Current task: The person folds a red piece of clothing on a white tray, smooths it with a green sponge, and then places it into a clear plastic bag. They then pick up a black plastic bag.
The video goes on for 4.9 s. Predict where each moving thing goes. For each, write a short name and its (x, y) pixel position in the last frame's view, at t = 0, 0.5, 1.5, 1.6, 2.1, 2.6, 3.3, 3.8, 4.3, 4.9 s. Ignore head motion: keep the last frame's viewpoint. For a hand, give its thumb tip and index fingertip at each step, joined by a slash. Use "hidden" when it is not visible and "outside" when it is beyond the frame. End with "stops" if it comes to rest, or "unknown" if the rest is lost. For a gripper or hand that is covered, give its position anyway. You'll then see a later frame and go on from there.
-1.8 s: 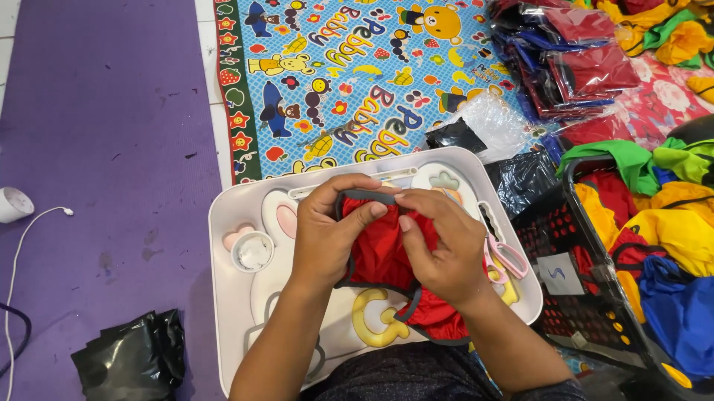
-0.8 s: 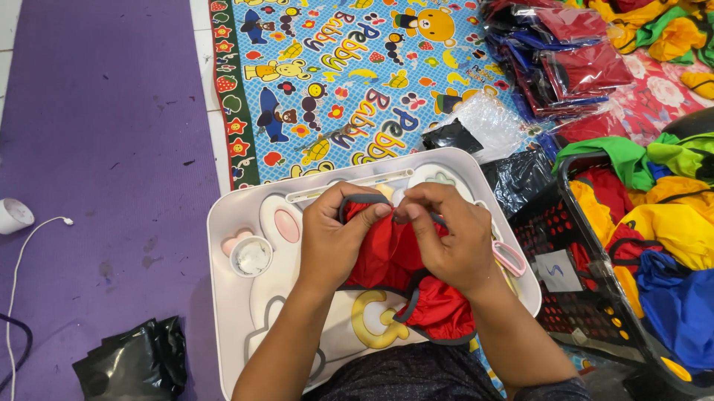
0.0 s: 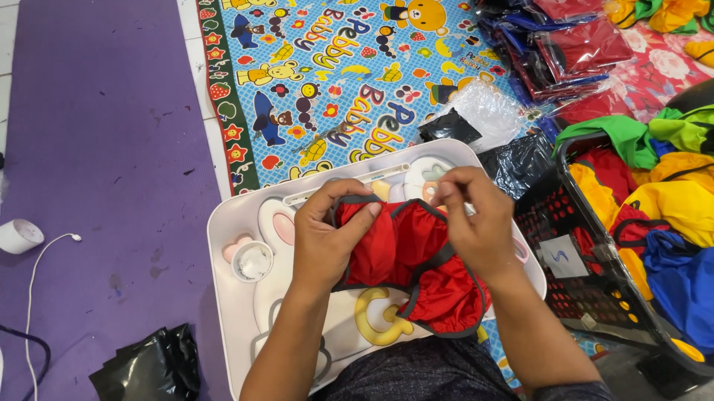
red fabric cover with gray trim: (411, 254) (411, 255) (404, 259) (405, 259) (396, 263) (395, 263) (396, 262) (399, 263) (396, 263) (387, 261)
pink-handled scissors: (519, 250) (487, 229) (501, 232) (512, 218) (430, 240) (424, 242) (415, 245) (462, 214) (490, 237) (464, 239)
left hand: (377, 206)/(368, 190) (372, 203)/(361, 193) (368, 210)/(355, 202) (370, 211)/(356, 203) (379, 221)/(370, 211) (377, 225)/(369, 214) (376, 222)/(366, 211) (371, 219)/(359, 209) (369, 222)/(359, 209) (363, 223)/(356, 203)
right hand: (449, 180)/(443, 186) (499, 252)/(507, 236) (515, 255)/(510, 244) (523, 254)/(520, 235) (440, 291)/(460, 253) (441, 277)/(462, 255) (430, 277)/(463, 261) (470, 266)/(496, 230) (503, 266)/(527, 254) (498, 274)/(511, 262)

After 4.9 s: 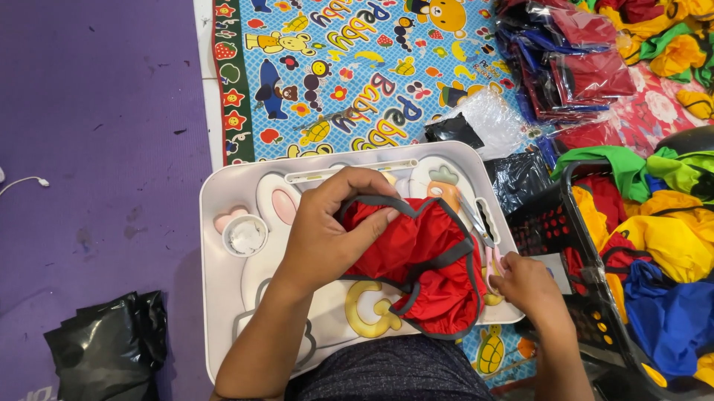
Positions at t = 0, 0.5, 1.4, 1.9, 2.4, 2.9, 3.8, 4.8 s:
red fabric cover with gray trim: (415, 254) (421, 250) (406, 227) (384, 211) (371, 231) (390, 221) (397, 207) (426, 195)
pink-handled scissors: (488, 243) (525, 266) stops
left hand: (394, 212)/(392, 190) (386, 212)/(384, 192) (314, 166)/(319, 194) (252, 132)/(237, 138) (328, 160)/(314, 155) (352, 163)/(363, 163) (370, 202)/(347, 176) (345, 167)/(345, 186)
right hand: (490, 282)/(503, 272) (505, 255)/(508, 240) (511, 224)/(498, 238) (519, 197)/(517, 188) (426, 211)/(455, 181) (460, 200)/(470, 204) (496, 199)/(509, 196) (522, 210)/(520, 210)

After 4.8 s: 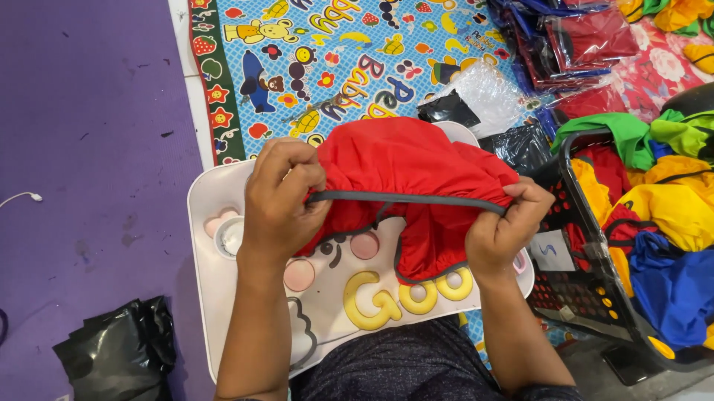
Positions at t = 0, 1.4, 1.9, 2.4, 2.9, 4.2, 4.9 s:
red fabric cover with gray trim: (407, 187) (362, 201) (367, 152) (352, 233) (341, 173) (367, 221) (374, 222)
pink-handled scissors: (519, 262) (519, 262) (519, 262) (519, 262) (519, 262) (543, 230) hidden
left hand: (319, 166)/(318, 186) (163, 188)/(176, 154) (54, 192)/(47, 151) (108, 273)/(138, 235) (111, 336)/(128, 289) (383, 288)/(390, 256) (402, 272)/(408, 253)
right hand: (510, 194)/(508, 194) (529, 182)/(524, 154) (649, 105)/(703, 80) (538, 193)/(514, 174) (537, 232)/(513, 205) (543, 261)/(523, 236) (470, 305)/(501, 287)

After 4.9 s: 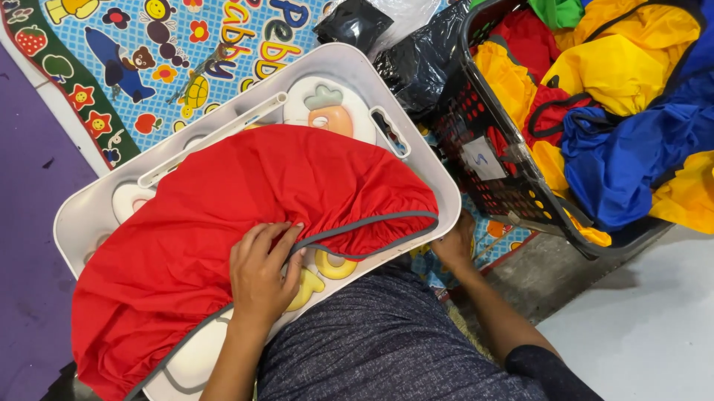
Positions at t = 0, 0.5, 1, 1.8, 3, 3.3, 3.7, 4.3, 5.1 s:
red fabric cover with gray trim: (245, 209) (245, 209) (259, 220) (229, 185) (213, 168) (211, 174) (201, 183) (183, 191) (178, 203)
left hand: (300, 249)/(300, 227) (307, 258)/(301, 229) (129, 241)/(96, 231) (130, 277)/(134, 272) (166, 244)/(150, 227) (192, 250)/(172, 236) (196, 238)/(171, 235) (167, 242)/(146, 249) (283, 259)/(284, 239)
right hand: (424, 234)/(451, 206) (443, 191)/(447, 181) (449, 167)/(451, 168) (430, 148)/(421, 147) (230, 213)/(217, 196) (234, 225)/(238, 216) (256, 243)/(246, 228) (355, 221)/(353, 191) (379, 225)/(369, 222)

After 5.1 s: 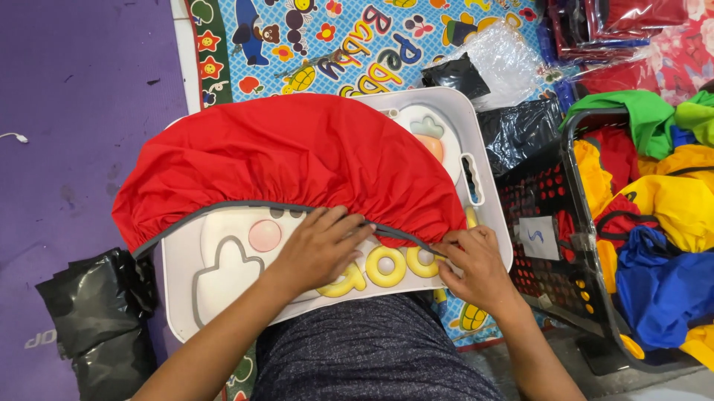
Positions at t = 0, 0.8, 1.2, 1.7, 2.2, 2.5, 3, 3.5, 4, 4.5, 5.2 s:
red fabric cover with gray trim: (290, 162) (300, 166) (306, 170) (316, 174) (324, 167) (326, 176) (332, 174) (329, 175) (329, 176) (340, 172) (319, 164)
left hand: (357, 246)/(366, 229) (372, 229)/(371, 232) (385, 226)/(382, 225) (294, 114)/(289, 103) (321, 108)/(315, 97) (301, 94)/(293, 90) (248, 123)/(248, 117) (194, 177)/(182, 178) (179, 266)/(170, 233) (177, 236)/(161, 220) (342, 229)/(355, 225)
right hand: (443, 253)/(436, 247) (451, 179)/(457, 180) (403, 241)/(408, 224) (374, 229)/(365, 221) (385, 236)/(373, 232) (387, 238)/(378, 238) (346, 230)/(337, 224) (348, 224)/(344, 222) (349, 217)/(342, 214) (421, 213)/(424, 199) (492, 236)/(486, 231)

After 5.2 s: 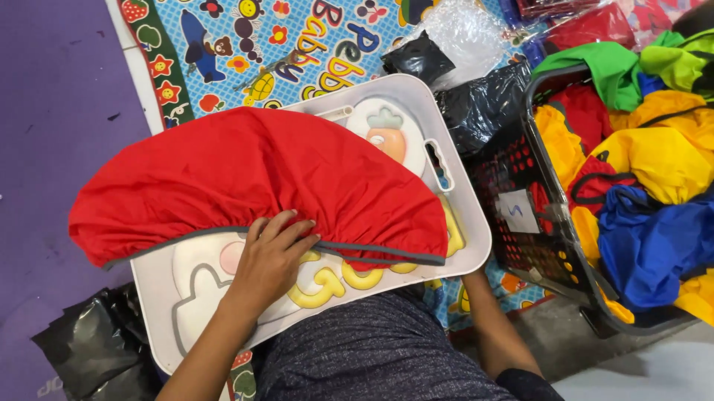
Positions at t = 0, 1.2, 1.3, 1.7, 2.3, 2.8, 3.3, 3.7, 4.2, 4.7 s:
red fabric cover with gray trim: (268, 184) (244, 186) (242, 186) (242, 182) (236, 180) (233, 183) (240, 205) (240, 204) (248, 212) (248, 222)
green sponge: hidden hidden hidden (492, 203) (331, 242) (332, 143) (332, 184) (335, 173) (339, 109) (240, 170)
left hand: (304, 245)/(316, 239) (314, 270)/(296, 266) (317, 275)/(296, 266) (305, 291)/(306, 259) (315, 276)/(319, 261) (309, 285)/(321, 267) (286, 263)/(290, 241) (282, 266)/(278, 235) (290, 283)/(280, 244) (314, 294)/(301, 247)
right hand: (472, 218)/(466, 214) (477, 203)/(472, 200) (478, 202)/(474, 198) (502, 207)/(506, 202) (342, 240)/(333, 232) (344, 164)/(340, 162) (332, 209)/(329, 182) (337, 192)/(329, 167) (335, 131)/(322, 119) (251, 177)/(238, 168)

